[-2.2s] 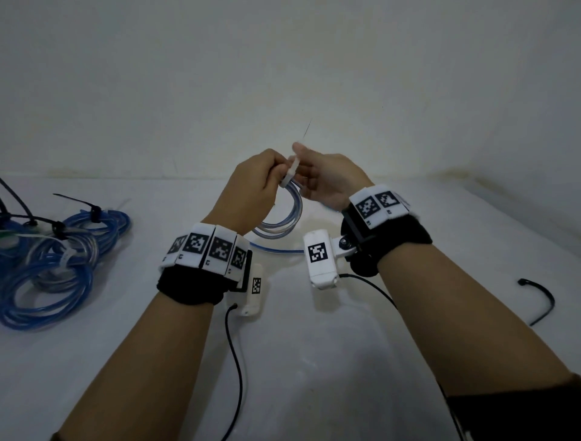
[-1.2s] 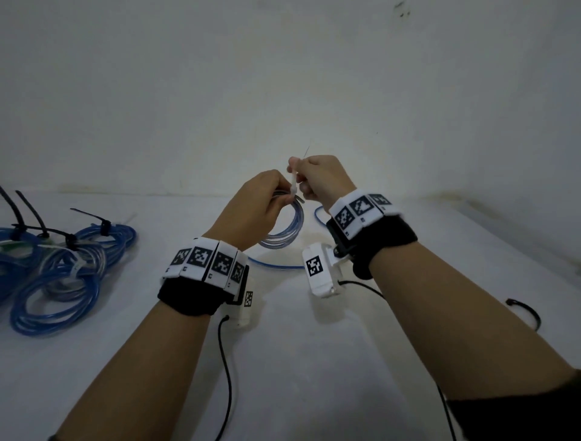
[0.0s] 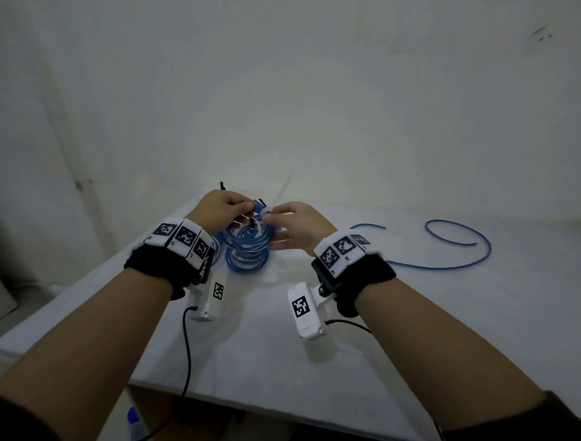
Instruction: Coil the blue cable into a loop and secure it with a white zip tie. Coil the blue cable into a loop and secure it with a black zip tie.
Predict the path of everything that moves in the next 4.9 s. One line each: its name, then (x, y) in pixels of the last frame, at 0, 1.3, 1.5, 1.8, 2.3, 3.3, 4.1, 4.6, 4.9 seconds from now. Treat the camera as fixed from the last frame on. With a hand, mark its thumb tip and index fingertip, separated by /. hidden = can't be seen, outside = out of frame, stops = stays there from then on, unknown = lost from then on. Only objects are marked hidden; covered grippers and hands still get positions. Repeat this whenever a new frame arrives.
blue cable coil with white zip tie: (246, 233) (207, 242) (201, 244) stops
blue cable: (445, 267) (445, 267) (445, 267) (445, 267) (454, 194) (463, 164) (437, 202) (505, 188) (505, 188)
left hand: (251, 202)/(256, 206) (302, 171)/(302, 176) (346, 192)/(344, 196) (375, 216)/(372, 219) (371, 217)/(372, 218) (360, 164)/(373, 163) (371, 192)/(378, 197) (396, 199)/(394, 216) (387, 198)/(395, 216)
right hand: (265, 218)/(268, 215) (322, 230)/(323, 233) (382, 248)/(385, 248) (414, 271)/(410, 264) (426, 208)/(424, 203) (457, 189)/(448, 189) (395, 215)/(394, 211) (403, 196)/(396, 200) (400, 198)/(395, 210)

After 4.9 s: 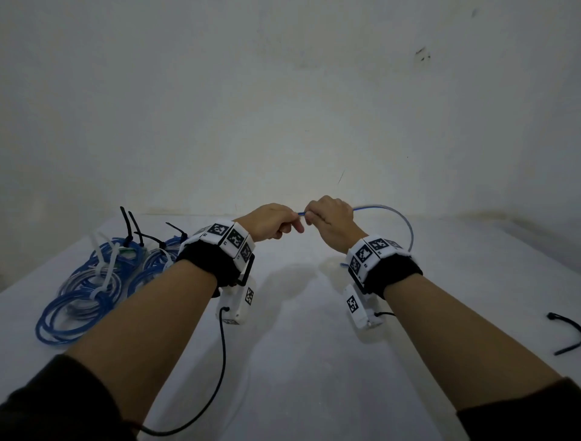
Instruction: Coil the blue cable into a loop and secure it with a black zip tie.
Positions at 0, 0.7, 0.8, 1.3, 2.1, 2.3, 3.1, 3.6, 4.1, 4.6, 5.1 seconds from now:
blue cable: (361, 208) (296, 216) (292, 217) (301, 209) (288, 221) (292, 218) (284, 230) (290, 192) (282, 187) (302, 222) (290, 222)
left hand: (295, 212)/(302, 231) (275, 187)/(281, 200) (272, 185)/(280, 197) (266, 175)/(272, 185) (280, 198)/(280, 206) (279, 213)/(281, 213) (284, 194)/(289, 215) (262, 169)/(270, 175) (293, 189)/(297, 197) (292, 212)/(293, 233) (279, 195)/(279, 210)
right hand: (309, 211)/(307, 223) (325, 223)/(319, 220) (329, 224)/(326, 220) (344, 211)/(342, 211) (298, 224)/(295, 220) (302, 221)/(301, 219) (319, 218)/(318, 222) (351, 227)/(346, 231) (309, 234)/(311, 232) (304, 218)/(303, 221) (318, 218)/(313, 216)

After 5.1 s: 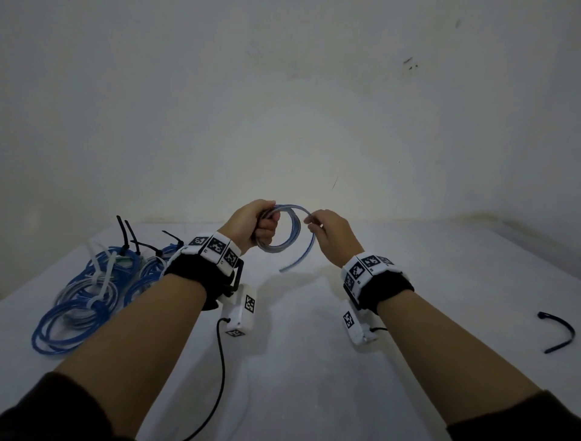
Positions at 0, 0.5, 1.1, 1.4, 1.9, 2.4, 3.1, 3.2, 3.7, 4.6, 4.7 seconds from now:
blue cable: (282, 230) (274, 203) (286, 212) (293, 234) (312, 242) (340, 240) (440, 257) (459, 263) (498, 277) (343, 239) (330, 240)
black zip tie: (571, 328) (571, 328) (571, 328) (571, 328) (571, 328) (571, 328) (564, 339) (563, 341) (558, 348) (364, 216) (348, 217)
left hand: (273, 202)/(274, 217) (254, 183)/(263, 188) (274, 186)/(290, 199) (280, 204)/(282, 216) (302, 205)/(300, 214) (321, 211)/(331, 231) (429, 228)/(434, 241) (449, 232)/(453, 246) (487, 246)/(493, 259) (334, 211)/(339, 225) (321, 214)/(327, 227)
right hand: (312, 225)/(308, 222) (305, 238)/(295, 232) (287, 230)/(289, 231) (295, 215)/(295, 199) (311, 218)/(312, 215) (339, 217)/(342, 214) (460, 228)/(452, 231) (490, 254)/(481, 255) (567, 350)/(554, 343) (361, 218)/(362, 217) (348, 217)/(350, 216)

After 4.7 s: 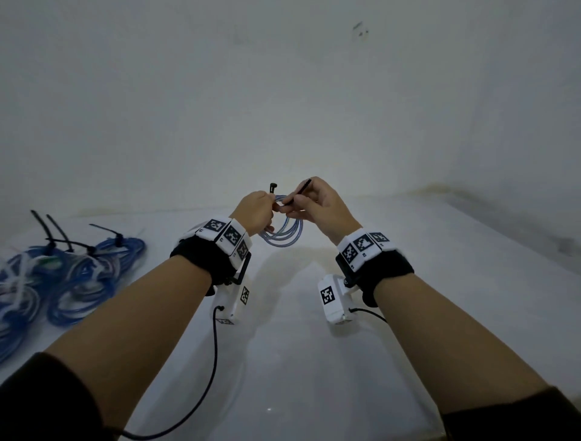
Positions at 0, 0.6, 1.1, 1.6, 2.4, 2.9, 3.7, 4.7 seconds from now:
blue cable: (281, 222) (256, 218) (258, 220) (259, 227) (255, 226) (259, 229) (263, 230) (225, 222)
black zip tie: (294, 195) (267, 196) (269, 200) (268, 203) (269, 206) (274, 209) (277, 190) (205, 178)
left hand: (272, 195)/(278, 208) (250, 190)/(251, 197) (257, 191)/(260, 190) (262, 195)/(263, 194) (261, 200)/(263, 201) (269, 202)/(273, 204) (268, 197)/(272, 202) (222, 186)/(224, 189)
right hand: (298, 196)/(299, 195) (276, 183)/(274, 195) (275, 191)/(277, 202) (276, 192)/(274, 197) (274, 198)/(273, 206) (282, 198)/(285, 200) (279, 185)/(282, 192) (244, 179)/(244, 185)

